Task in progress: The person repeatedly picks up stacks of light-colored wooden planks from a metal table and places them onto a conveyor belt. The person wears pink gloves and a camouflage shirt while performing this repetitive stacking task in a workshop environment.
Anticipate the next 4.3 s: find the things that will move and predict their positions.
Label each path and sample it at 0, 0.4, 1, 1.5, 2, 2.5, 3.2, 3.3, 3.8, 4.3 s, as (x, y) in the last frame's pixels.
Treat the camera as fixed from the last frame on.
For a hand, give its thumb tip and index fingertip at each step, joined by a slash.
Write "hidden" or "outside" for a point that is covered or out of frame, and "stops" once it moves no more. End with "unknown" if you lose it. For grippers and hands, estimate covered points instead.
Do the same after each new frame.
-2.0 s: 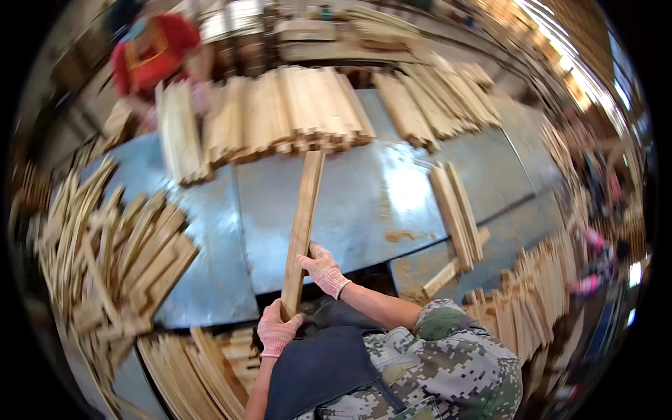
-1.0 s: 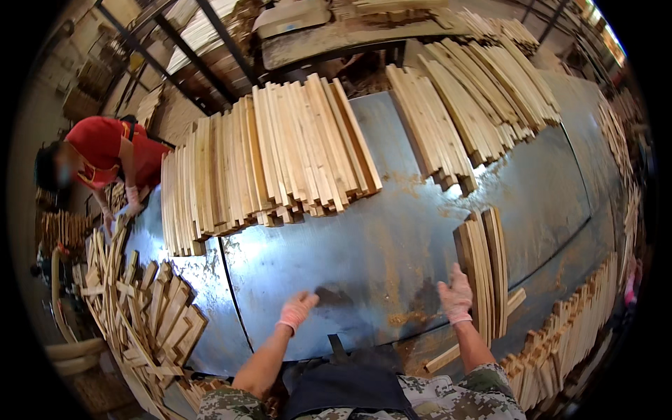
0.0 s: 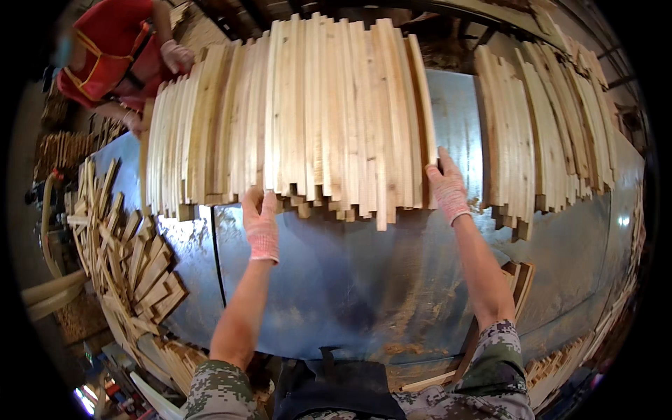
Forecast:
stack of light wooden planks: (346, 121) (352, 119) (348, 120) (347, 117) (353, 124) (355, 132) (334, 304) (324, 318) (310, 335) (309, 334)
left hand: (275, 195)/(260, 187) (279, 209)/(264, 199) (276, 206)/(263, 198) (273, 206)/(263, 200) (302, 217)/(287, 211) (306, 223)/(283, 192) (283, 350)/(268, 329) (277, 355)/(264, 337) (250, 339)/(256, 337) (253, 324)/(269, 324)
right hand: (428, 166)/(439, 149) (434, 165)/(430, 158) (435, 154)/(433, 151) (422, 159)/(430, 151) (434, 129)/(437, 132) (438, 141)/(444, 148) (399, 330)/(406, 325) (387, 345)/(395, 339) (370, 357)/(375, 351) (364, 351)/(361, 341)

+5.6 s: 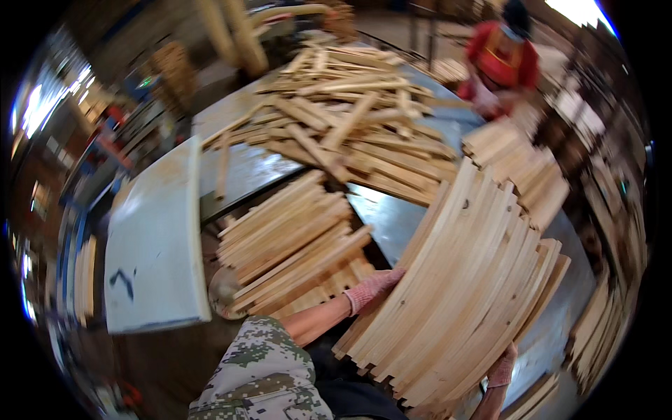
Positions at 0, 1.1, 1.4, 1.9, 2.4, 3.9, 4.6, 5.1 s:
stack of light wooden planks: (457, 289) (204, 288) (189, 280) (174, 262) (184, 248) (137, 274) (133, 278) (126, 277)
left hand: (399, 269)/(409, 280) (123, 301)/(143, 303) (113, 281)/(132, 284) (112, 258)/(123, 265) (110, 255)/(113, 251) (88, 281)/(90, 270) (92, 283)/(91, 270) (100, 288)/(99, 273)
right hand: (506, 341)/(498, 335) (191, 270)/(194, 272) (167, 259)/(169, 259) (143, 234)/(157, 233) (147, 227)/(163, 232) (95, 268)/(105, 272) (98, 277)/(108, 263) (100, 270)/(103, 254)

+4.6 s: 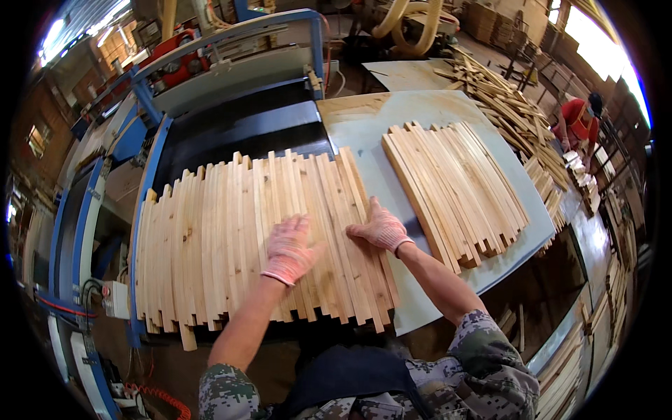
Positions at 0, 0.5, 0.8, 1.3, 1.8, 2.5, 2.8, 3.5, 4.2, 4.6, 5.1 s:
stack of light wooden planks: (315, 236) (304, 236) (298, 239) (275, 126) (275, 126) (275, 126) (275, 126) (275, 126) (275, 126) (275, 126) hidden
layer of light wooden planks: (457, 191) (457, 191) (457, 191) (457, 191) (457, 191) (457, 191) (457, 191) (457, 191) (438, 217) (433, 205) (434, 207)
small bunch of wooden planks: (365, 226) (397, 221) (410, 222) (412, 207) (414, 239) (414, 239) (414, 239) (414, 239) hidden hidden hidden
left hand: (322, 244)/(303, 217) (355, 253)/(340, 222) (342, 257)/(327, 229) (153, 290)/(124, 285) (129, 303)/(108, 296) (289, 374)/(288, 372) (288, 394)/(287, 393) (360, 378)/(377, 363) (412, 262)/(395, 241) (413, 248)/(392, 226) (414, 251)/(387, 226)
right hand: (352, 229)/(377, 203) (387, 213)/(401, 184) (402, 212)/(406, 192) (398, 224)/(402, 196) (375, 232)/(381, 216) (372, 339)/(386, 317) (377, 387)/(390, 373) (435, 364)/(428, 358) (474, 297)/(462, 286) (506, 178)/(511, 177) (495, 185)/(499, 196)

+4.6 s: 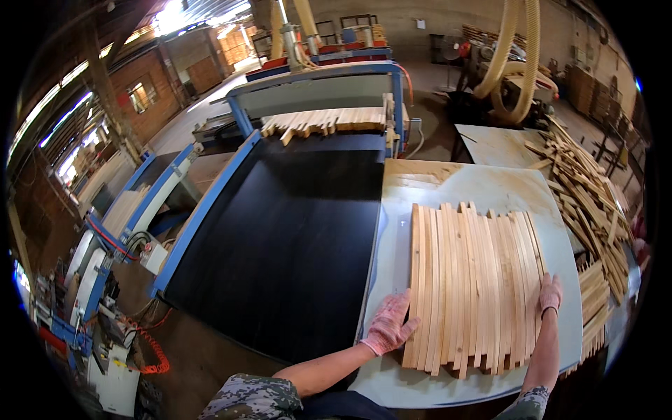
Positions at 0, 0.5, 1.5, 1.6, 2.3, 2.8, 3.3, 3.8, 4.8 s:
layer of light wooden planks: (475, 286) (473, 287) (249, 265) (245, 264) (260, 285) hidden hidden hidden hidden
left hand: (419, 320)/(409, 292) (417, 322)/(404, 290) (207, 266)/(196, 252) (206, 264)/(195, 252) (237, 298)/(251, 280) outside/(397, 419) (386, 414)/(379, 414) outside unknown
right hand: (551, 274)/(558, 274) (538, 279)/(540, 293) (273, 275)/(296, 263) (262, 271)/(284, 256) (297, 386)/(307, 375) outside outside unknown

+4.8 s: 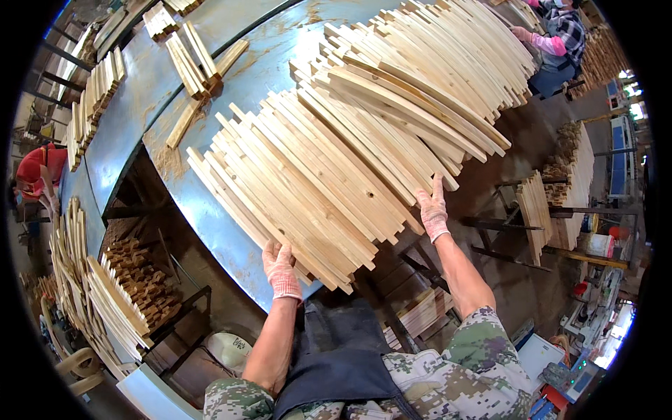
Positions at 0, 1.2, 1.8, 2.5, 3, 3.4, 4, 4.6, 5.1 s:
batch of light wooden planks: (304, 189) (285, 190) (248, 238) outside outside outside outside stops
left hand: (285, 244)/(272, 241) (254, 228)/(249, 221) (247, 283)/(240, 271) outside outside outside outside stops
right hand: (420, 190)/(439, 171) (342, 160)/(367, 166) (328, 185)/(349, 188) (172, 404)/(176, 392) outside outside outside outside outside

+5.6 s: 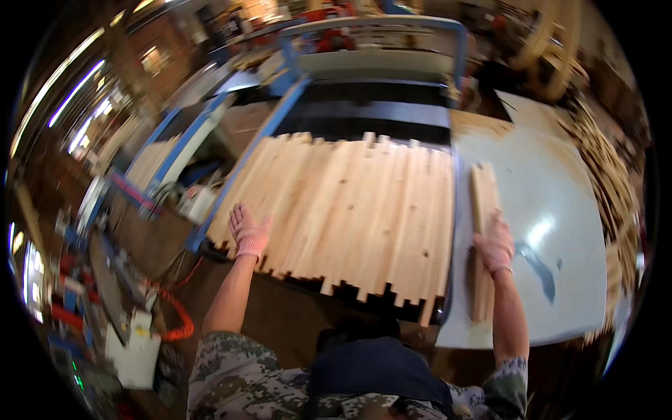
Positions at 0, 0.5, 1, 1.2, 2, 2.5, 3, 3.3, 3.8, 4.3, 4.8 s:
small bunch of wooden planks: (485, 239) (491, 234) (480, 268) (472, 285) (480, 285) (480, 285) hidden hidden hidden hidden hidden
left hand: (269, 217)/(240, 202) (207, 209)/(184, 202) (206, 229)/(194, 221) (261, 310)/(276, 302) (342, 353)/(336, 357) (420, 340)/(411, 345) (459, 366)/(449, 366) (495, 383)/(492, 382) (518, 417)/(516, 412) outside outside/(551, 409)
right hand: (482, 239)/(501, 212) (487, 234)/(506, 208) (476, 266)/(499, 241) (466, 285)/(495, 261) (406, 416)/(411, 415) outside outside outside unknown

